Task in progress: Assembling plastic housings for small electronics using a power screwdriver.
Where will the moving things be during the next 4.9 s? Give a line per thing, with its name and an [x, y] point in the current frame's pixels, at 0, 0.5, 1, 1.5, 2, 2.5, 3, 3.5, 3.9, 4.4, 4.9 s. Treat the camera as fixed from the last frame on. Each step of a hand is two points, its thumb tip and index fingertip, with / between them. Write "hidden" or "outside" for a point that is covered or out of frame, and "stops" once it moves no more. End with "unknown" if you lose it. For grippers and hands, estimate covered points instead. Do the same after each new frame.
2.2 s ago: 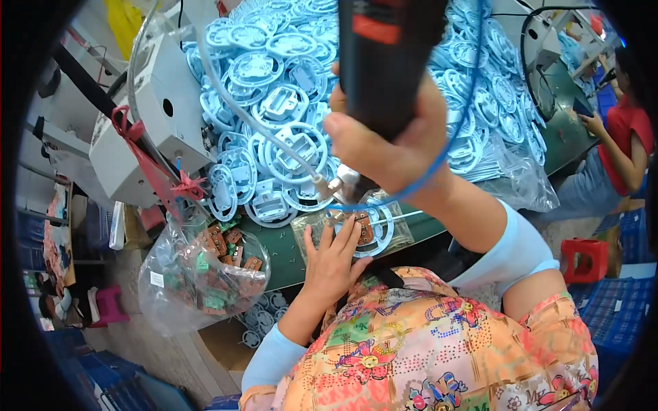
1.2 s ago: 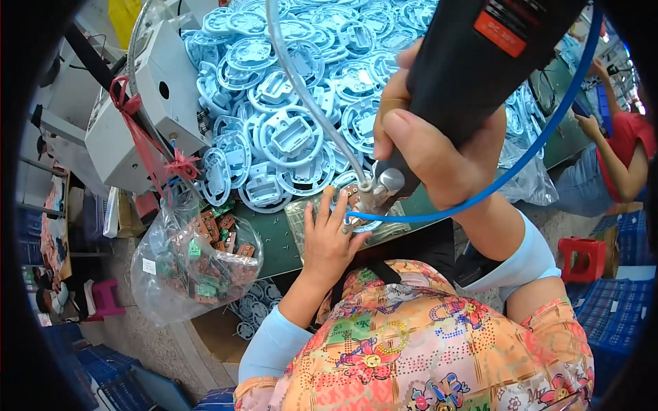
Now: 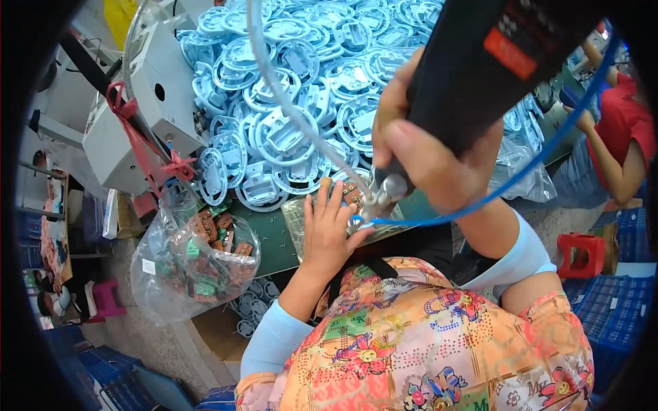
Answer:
black power screwdriver: [478, 77] [501, 21] [475, 4] stops
blue round housing with circuit board and antenna: [355, 201] [352, 208] [353, 208] [354, 204] [354, 204] [360, 218] stops
blue steering-wheel-shaped cover: hidden hidden hidden [385, 69] [386, 71] [365, 213] stops
left hand: [367, 232]/[352, 205] [357, 239]/[345, 214] [339, 216]/[321, 190] [304, 208]/[292, 188] [285, 199]/[286, 198] [339, 223]/[338, 210] [337, 220]/[342, 206] stops
right hand: [387, 124]/[391, 65] [458, 36]/[470, 3] [465, 94]/[472, 77] [349, 104]/[349, 82] [348, 84]/[349, 70] [349, 200]/[341, 186] [377, 250]/[348, 191] [378, 244]/[334, 203] stops

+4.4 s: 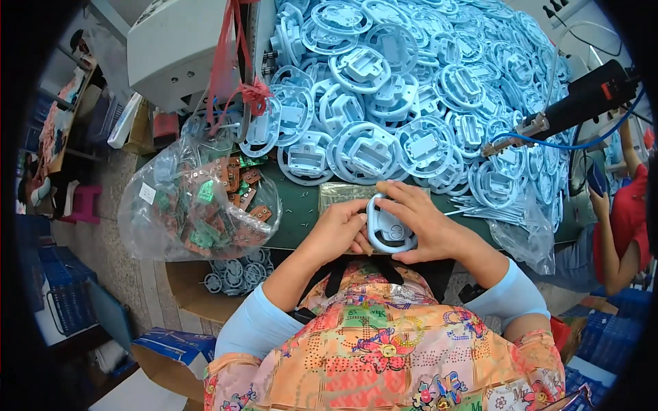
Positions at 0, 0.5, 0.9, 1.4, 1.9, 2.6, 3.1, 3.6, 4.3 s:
black power screwdriver: [584, 100] [584, 100] [584, 100] [584, 100] [572, 82] [552, 59] [624, 102] [608, 149] [588, 132]
left hand: [366, 216]/[377, 206] [365, 215]/[377, 206] [365, 215]/[376, 206] [376, 221]/[372, 211] [356, 221]/[365, 211] [354, 228]/[362, 204] [365, 223]/[380, 192] [375, 250]/[370, 196] [377, 228]/[372, 195]
right hand: [400, 254]/[380, 201] [400, 254]/[378, 203] [402, 253]/[378, 202] [388, 256]/[376, 203] [562, 116]/[573, 84] [519, 83]/[525, 50] [588, 108]/[581, 56] [539, 119]/[546, 73] [537, 111]/[534, 59]

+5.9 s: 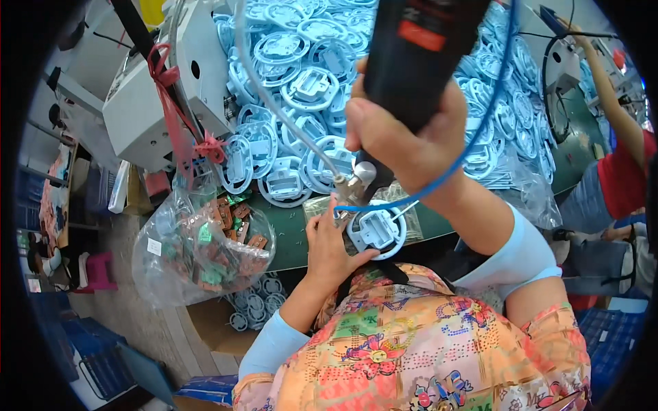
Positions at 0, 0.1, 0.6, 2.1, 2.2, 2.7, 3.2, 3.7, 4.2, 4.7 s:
black power screwdriver: [413, 67] [438, 63] [501, 89] [377, 90] [370, 92] [541, 105] [492, 102] [511, 141] [497, 135] [480, 132]
blue round housing with circuit board and antenna: [376, 230] [376, 231] [378, 227] [373, 223] [373, 224] [369, 214] stops
left hand: [367, 255]/[339, 203] [366, 253]/[345, 203] [375, 261]/[364, 210] [373, 251]/[353, 212] [374, 250]/[353, 212] [376, 244]/[360, 196] [375, 240]/[358, 202] [376, 240]/[358, 193] stops
right hand: [354, 108]/[361, 68] [379, 89]/[391, 51] [452, 93]/[453, 49] [318, 137]/[330, 98] [311, 141]/[324, 99] [493, 108]/[490, 54] [437, 118]/[444, 77] [430, 168]/[445, 90] [417, 167]/[423, 98] [397, 192]/[410, 117]

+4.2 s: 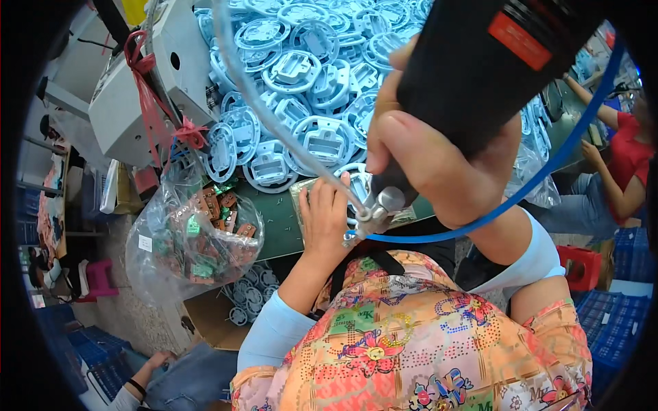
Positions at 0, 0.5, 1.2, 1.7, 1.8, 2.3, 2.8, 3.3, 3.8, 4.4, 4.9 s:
black power screwdriver: [476, 82] [455, 80] [491, 49] [478, 47] [507, 50] [496, 13] stops
blue round housing with circuit board and antenna: [355, 193] [355, 197] [340, 199] [339, 199] [343, 201] [334, 203] [340, 196] [331, 194] [233, 306] hidden hidden
blue steering-wheel-shaped cover: hidden hidden hidden hidden hidden [338, 200] [342, 192] [335, 192] [233, 306] hidden hidden
blue round housing base: [366, 117] [366, 117] [366, 117] [366, 117] [366, 117] [366, 117] [366, 117] [366, 117] [369, 110] [370, 183] [372, 185]
small brown circuit board: hidden hidden hidden hidden hidden hidden hidden hidden hidden [229, 214] [273, 216]
left hand: [367, 221]/[347, 174] [363, 219]/[347, 175] [368, 221]/[376, 200] [364, 222]/[372, 200] [361, 224]/[365, 198] [329, 229]/[320, 191] [332, 218]/[333, 194] [334, 208]/[323, 186] [235, 311]/[225, 290] [248, 239]/[244, 230] [321, 227]/[336, 214]
right hand: [391, 124]/[391, 53] [370, 154]/[377, 72] [435, 62]/[436, 19] [422, 57]/[435, 19] [467, 32]/[477, 6] [558, 93]/[567, 80] [349, 205]/[364, 200] [352, 226]/[356, 205] [393, 136]/[383, 120] [398, 204]/[388, 190] [402, 202]/[390, 189]

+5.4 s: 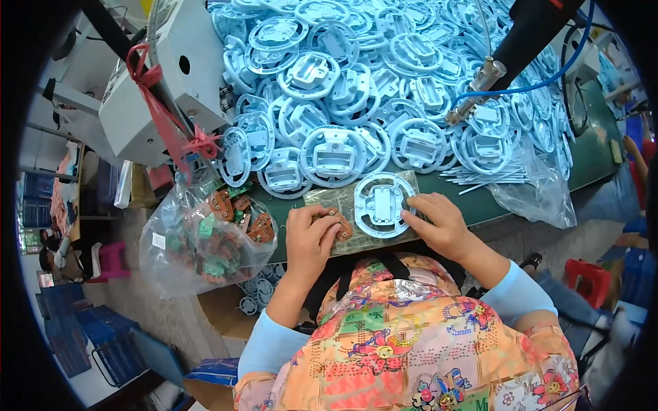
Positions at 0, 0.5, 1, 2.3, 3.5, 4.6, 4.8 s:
black power screwdriver: [529, 31] [529, 31] [529, 31] [529, 31] [526, 31] [556, 99] [484, 139]
small brown circuit board: [339, 226] [374, 214] stops
thin blue antenna rod: hidden hidden hidden [417, 209] [435, 203] stops
left hand: [334, 228]/[334, 218] [373, 217]/[377, 208] [373, 217]/[378, 206] [385, 244]/[376, 208] [376, 225]/[373, 207] [374, 219]/[371, 206] [371, 221]/[371, 207]
right hand: [417, 224]/[407, 212] [408, 231]/[400, 217] [417, 225]/[410, 210] [426, 212]/[422, 207] [525, 66]/[518, 31] [517, 82]/outside [451, 125]/[458, 10]

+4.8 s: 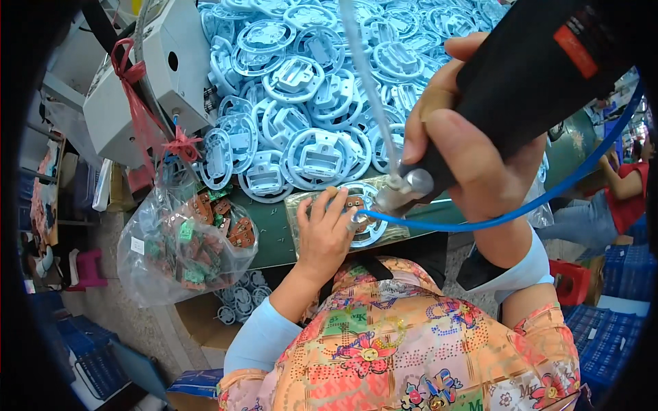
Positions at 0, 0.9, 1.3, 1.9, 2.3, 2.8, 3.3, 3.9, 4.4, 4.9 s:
black power screwdriver: [519, 92] [518, 69] [465, 58] [460, 55] [522, 103] [526, 110] [536, 93] [520, 101] [516, 67] [479, 43]
blue round housing base: [359, 216] [357, 215] [362, 215] [361, 213] [358, 201] [359, 201] [359, 202] [359, 201] [360, 210] [354, 210]
left hand: [351, 226]/[351, 211] [313, 208]/[306, 201] [352, 249]/[356, 223] [351, 249]/[355, 221] [356, 237]/[353, 220] [356, 236]/[356, 218] [362, 237]/[356, 210] [362, 236]/[354, 208] [355, 237]/[349, 214] [335, 217]/[319, 186]
right hand: [444, 121]/[452, 20] [442, 70]/[449, 9] [382, 80]/[401, 17] [408, 66]/[409, 13] [439, 141]/[451, 36] [421, 148]/[442, 69] [457, 128]/[467, 42] [425, 140]/[448, 70] [482, 85]/[503, 48] [536, 104]/[536, 91]

